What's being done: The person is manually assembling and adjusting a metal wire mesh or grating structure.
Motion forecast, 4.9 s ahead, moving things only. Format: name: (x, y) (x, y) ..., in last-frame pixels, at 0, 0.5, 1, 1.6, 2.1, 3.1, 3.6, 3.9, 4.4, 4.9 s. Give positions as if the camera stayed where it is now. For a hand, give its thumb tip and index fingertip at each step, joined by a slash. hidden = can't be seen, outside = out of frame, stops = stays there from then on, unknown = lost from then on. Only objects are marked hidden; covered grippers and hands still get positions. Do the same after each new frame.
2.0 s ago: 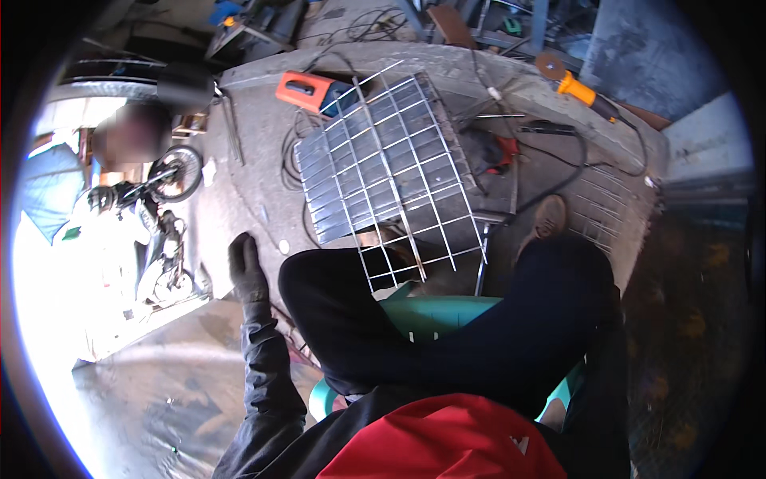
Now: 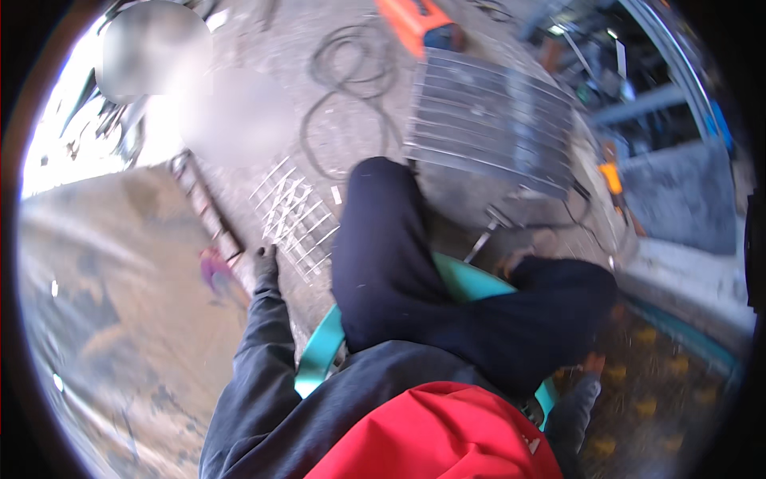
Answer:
narrow wire mesh strip: hidden (699, 275) (528, 171) (522, 174) (523, 177) (545, 188) (546, 181) (540, 177) (526, 175) (523, 173)
left hand: (272, 244)/(261, 249) (361, 103)/(361, 93) (491, 201)/(476, 180) (482, 208)/(473, 202) (492, 210)/(478, 206) (513, 209)/(518, 204) (507, 212)/(511, 206) (503, 220)/(502, 213) (495, 229)/(497, 214) (493, 230)/(496, 218)
right hand: (593, 348)/(596, 342) (681, 361)/(683, 348) (529, 245)/(521, 238) (534, 238)/(523, 230) (534, 237)/(523, 231) (570, 245)/(553, 229) (568, 246)/(552, 225) (557, 244)/(540, 227) (536, 242)/(522, 229) (526, 243)/(516, 229)

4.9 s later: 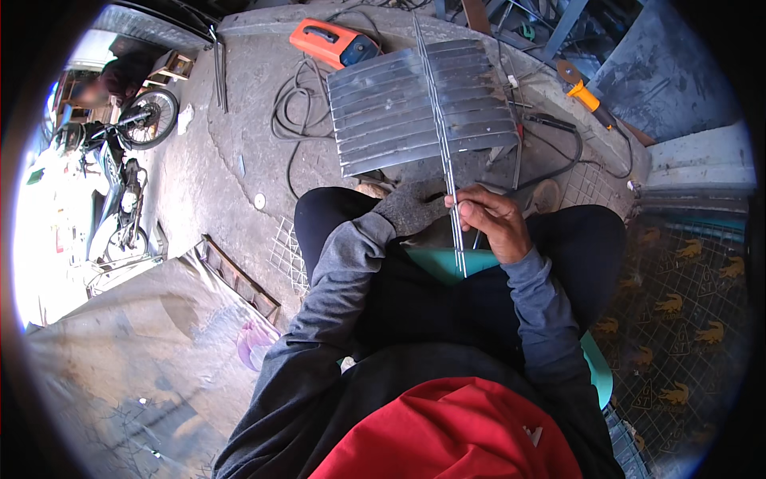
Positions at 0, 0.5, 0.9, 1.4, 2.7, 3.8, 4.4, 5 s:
narrow wire mesh strip: (442, 141) (445, 142) (462, 134) (466, 127) (450, 114) (451, 102) (471, 89) (466, 93)
left hand: (448, 209)/(452, 195) (449, 209)/(452, 195) (438, 175)/(440, 179) (452, 202)/(445, 194) (445, 188)/(423, 187) (439, 175)/(426, 162) (342, 127)/(328, 108) (333, 274)/(302, 267)
right hand: (464, 209)/(451, 199) (473, 201)/(456, 201) (506, 177)/(494, 178) (512, 186)/(509, 173) (483, 196)/(482, 187) (510, 185)/(510, 192) (510, 179)/(509, 183) (500, 178)/(498, 178)

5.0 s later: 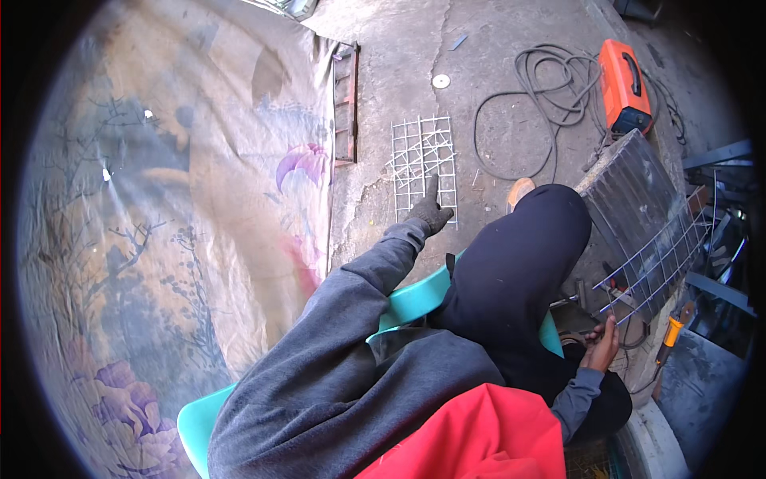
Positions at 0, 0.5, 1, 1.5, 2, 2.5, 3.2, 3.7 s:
left hand: (451, 211)/(433, 173) (450, 203)/(438, 170) (447, 203)/(429, 173) (434, 198)/(412, 179) (428, 186)/(425, 187) (614, 271)/(632, 239) (579, 318)/(601, 304) (622, 282)/(629, 256)
right hand: (614, 318)/(609, 312) (611, 315)/(607, 309) (607, 317)/(604, 310) (603, 315)/(598, 311) (604, 311)/(592, 307) (618, 307)/(618, 303) (606, 317)/(606, 315) (646, 363)/(639, 341)

